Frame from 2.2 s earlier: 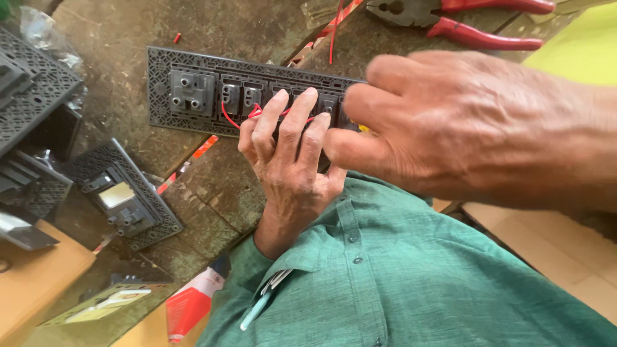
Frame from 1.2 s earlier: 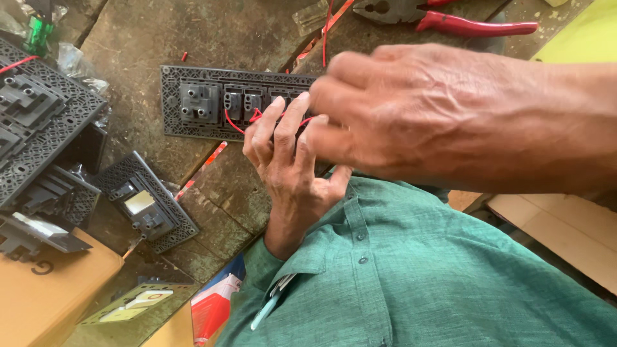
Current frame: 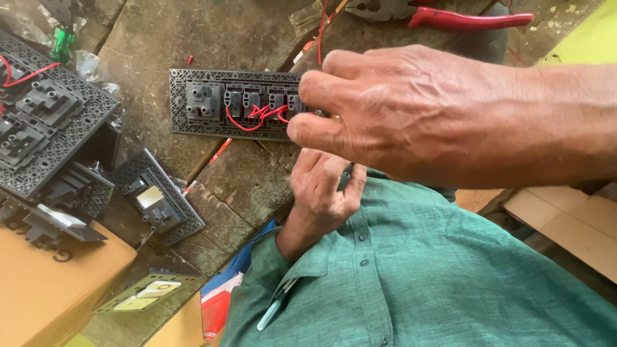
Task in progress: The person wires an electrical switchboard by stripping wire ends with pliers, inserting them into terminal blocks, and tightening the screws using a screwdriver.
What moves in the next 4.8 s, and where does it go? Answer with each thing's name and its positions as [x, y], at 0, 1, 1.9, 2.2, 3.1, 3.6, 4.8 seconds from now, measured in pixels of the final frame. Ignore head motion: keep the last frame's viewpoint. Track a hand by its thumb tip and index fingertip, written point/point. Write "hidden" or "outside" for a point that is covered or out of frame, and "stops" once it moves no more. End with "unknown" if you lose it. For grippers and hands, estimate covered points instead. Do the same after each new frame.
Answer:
long black switchboard panel: [270, 105] [270, 105] [270, 105] [270, 105] [270, 105] [261, 101] [252, 97]
yellow screwdriver: hidden [362, 97] [349, 124] [350, 125] [356, 120] [365, 122] [386, 118]
long red wire: [284, 118] [346, 129] [320, 125] [319, 124] [312, 121] [331, 161] [348, 162]
left hand: [361, 158]/[351, 155] [357, 153]/[349, 145] [313, 133]/[309, 112] [321, 126]/[308, 117] [311, 131]/[298, 120] [316, 135]/[300, 116] [306, 127]/[307, 114]
right hand: [349, 146]/[319, 124] [360, 112]/[319, 86] [329, 123]/[334, 115] [327, 122]/[330, 116] [326, 117]/[328, 90] [332, 124]/[329, 88] [405, 107]/[401, 83]

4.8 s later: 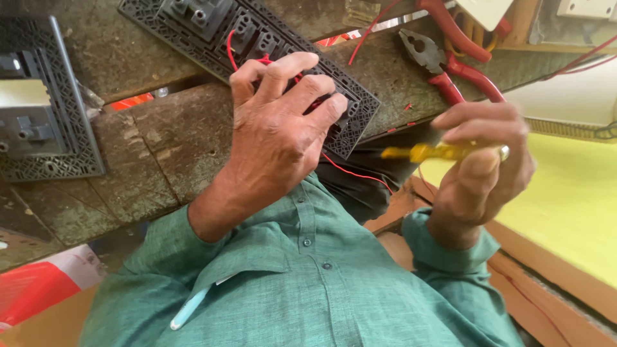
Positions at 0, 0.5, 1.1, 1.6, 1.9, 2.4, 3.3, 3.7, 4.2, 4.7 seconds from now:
long black switchboard panel: [258, 48] [262, 50] [262, 49] [262, 45] [261, 37] [262, 38] [273, 42] [273, 43] [273, 37] [274, 35]
yellow screwdriver: [443, 152] [444, 121] [408, 121] [392, 123] [390, 120] [380, 98] [370, 104] [380, 114] hidden hidden
long red wire: [352, 173] [363, 169] [362, 171] [359, 170] [356, 167] [386, 182] [404, 215] [409, 217] [401, 210] [415, 217]
left hand: [324, 117]/[339, 105] [330, 121]/[345, 106] [327, 118]/[341, 104] [331, 115]/[343, 98] [333, 109]/[346, 91] [343, 99]/[351, 85] [350, 109]/[359, 98] stops
right hand: [494, 154]/[462, 130] [419, 126]/[489, 92] [381, 118]/[431, 90] [366, 122]/[410, 76] [362, 118]/[401, 80] [378, 123]/[422, 65] [370, 112]/[398, 49] [376, 121]/[413, 72] [393, 136]/[428, 95] [383, 122]/[414, 76]

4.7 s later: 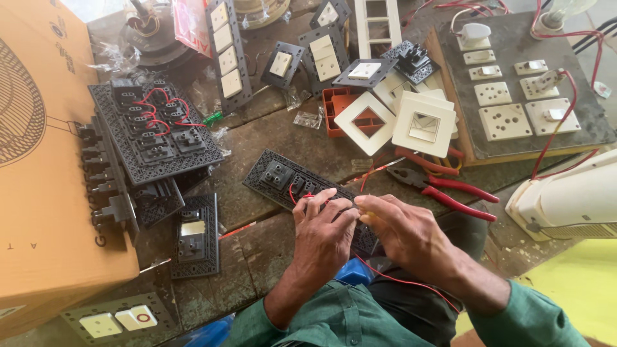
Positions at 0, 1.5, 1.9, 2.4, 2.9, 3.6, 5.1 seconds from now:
long black switchboard panel: [307, 191] [311, 193] [321, 184] stops
yellow screwdriver: hidden [363, 163] [377, 169] [376, 166] [380, 163] [389, 167] [389, 167]
red-handled pliers: [432, 186] [432, 186] [432, 186] [432, 186] [432, 186] [426, 169] [364, 277]
long red wire: [395, 280] [400, 245] [400, 245] [400, 245] [400, 245] [397, 259] [318, 272]
left hand: [356, 221]/[357, 212] [361, 228]/[351, 216] [359, 228]/[350, 205] [361, 231]/[353, 204] [364, 243]/[357, 219] [384, 267]/[390, 261] [322, 277]/[323, 273]
right hand: [365, 223]/[363, 198] [399, 170]/[390, 157] [391, 179]/[388, 168] [396, 176]/[392, 167] [397, 178]/[394, 167] [439, 192]/[446, 168] [371, 300]/[359, 274]

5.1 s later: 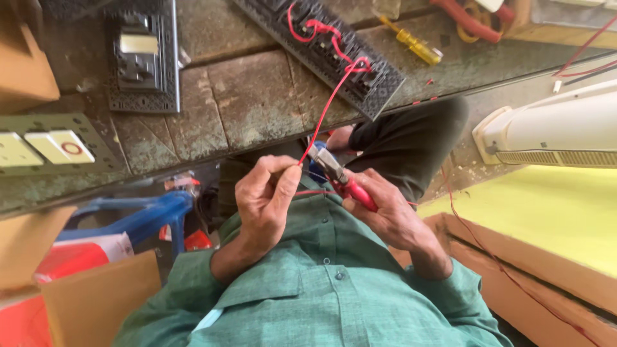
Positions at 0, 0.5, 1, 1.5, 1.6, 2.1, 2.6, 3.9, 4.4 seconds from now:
red-handled pliers: [343, 178] [328, 176] [330, 168] [351, 186] [355, 193] [407, 202] [424, 156] [415, 154] [404, 152]
long red wire: [304, 161] [301, 157] [315, 145] [321, 164] [336, 148] [411, 150] [450, 143] [432, 151] hidden
short red wire lead: hidden hidden hidden [344, 119] [341, 118] [362, 102] [367, 99] [353, 106] [357, 91]
left hand: [297, 170]/[299, 165] [300, 168]/[298, 168] [303, 163]/[304, 160] [315, 164]/[313, 156] [321, 149]/[324, 129] [370, 159]/[395, 141] [416, 134]/[429, 114] [394, 143]/[404, 133] [386, 131]/[377, 138]
right hand: [345, 204]/[338, 175] [334, 197]/[330, 161] [329, 190]/[332, 156] [345, 194]/[349, 173] [350, 202]/[350, 182] [398, 234]/[370, 209] [399, 180]/[389, 164] [397, 167]/[410, 153] [386, 180]/[374, 173]

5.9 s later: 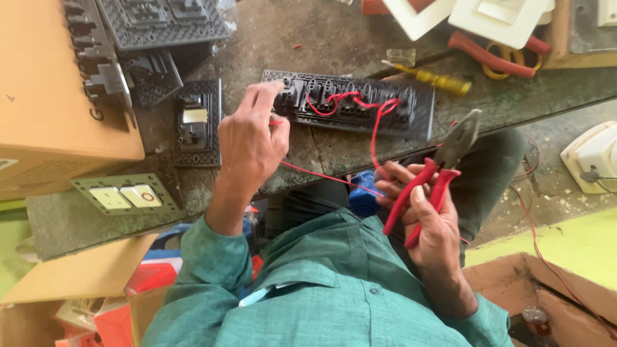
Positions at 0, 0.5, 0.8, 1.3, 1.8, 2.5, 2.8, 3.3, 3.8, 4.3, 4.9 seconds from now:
long black switchboard panel: [347, 104] [335, 111] stops
yellow screwdriver: [436, 79] [436, 79] [436, 79] [436, 79] [436, 79] [436, 79] [436, 79] [436, 79] [436, 79] [436, 79] [408, 105]
red-handled pliers: [439, 171] [468, 190] [425, 201] [370, 187] [350, 183] [363, 186] [366, 190] [355, 199] [484, 137] [485, 98] [480, 111]
long red wire: [328, 177] [345, 198] [326, 196] [314, 172] [321, 154] [392, 185] [397, 188] [416, 194] [374, 184] [359, 185] [325, 189]
left hand: [276, 117]/[279, 86] [290, 143]/[276, 121] [294, 159]/[299, 163] [293, 153]/[297, 146] [313, 159]/[314, 155] [335, 169]/[337, 165] [338, 173]/[341, 168] [329, 186]/[332, 189] [323, 199]/[326, 194] [295, 171]/[299, 165] [275, 138]/[276, 129]
right hand: [419, 188]/[416, 165] [443, 197]/[455, 172] [392, 223]/[393, 201] [359, 217]/[351, 192] [346, 211]/[337, 198] [359, 201]/[368, 161] [360, 206]/[367, 167] [357, 216]/[354, 182] [460, 161]/[489, 123] [486, 115]/[503, 89] [446, 86]/[446, 78]

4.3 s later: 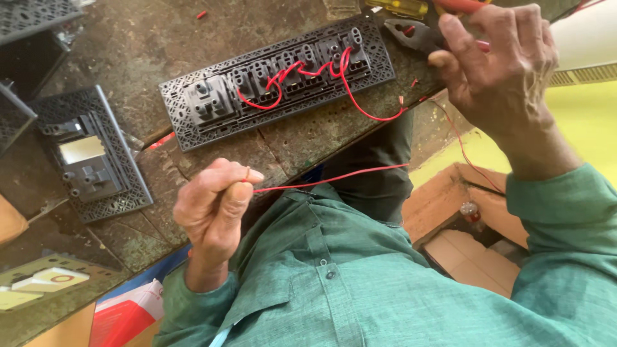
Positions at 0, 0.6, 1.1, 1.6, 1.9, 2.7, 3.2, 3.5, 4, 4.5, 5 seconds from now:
yellow screwdriver: [400, 6] [375, 58] [347, 116] [324, 174] [304, 119] [299, 170] [351, 191] [330, 223] [363, 183] [343, 221] [347, 223]
red-handled pliers: [436, 40] [432, 57] [430, 70] stops
long red wire: [328, 179] [295, 204] [294, 222] [302, 216] [306, 198] [306, 191] [290, 203] [301, 211] [301, 206] [301, 207] [292, 210]
left hand: [247, 187]/[249, 176] [207, 157]/[205, 145] [245, 145]/[239, 137] [230, 139]/[233, 138] [227, 125]/[209, 110] [236, 131]/[230, 119] [273, 176]/[264, 159] [275, 179]/[268, 165] [282, 186]/[275, 171] [284, 189]/[277, 179] [286, 192]/[281, 177]
right hand: [437, 60]/[451, 26] [389, 32]/[387, 22] [327, 138]/[320, 124] [244, 133]/[219, 120] [238, 111]/[248, 98] [254, 115]/[239, 101] [296, 145]/[317, 143] [304, 153]/[282, 155] [315, 152]/[329, 152] [305, 164]/[299, 157] [306, 168]/[320, 158]

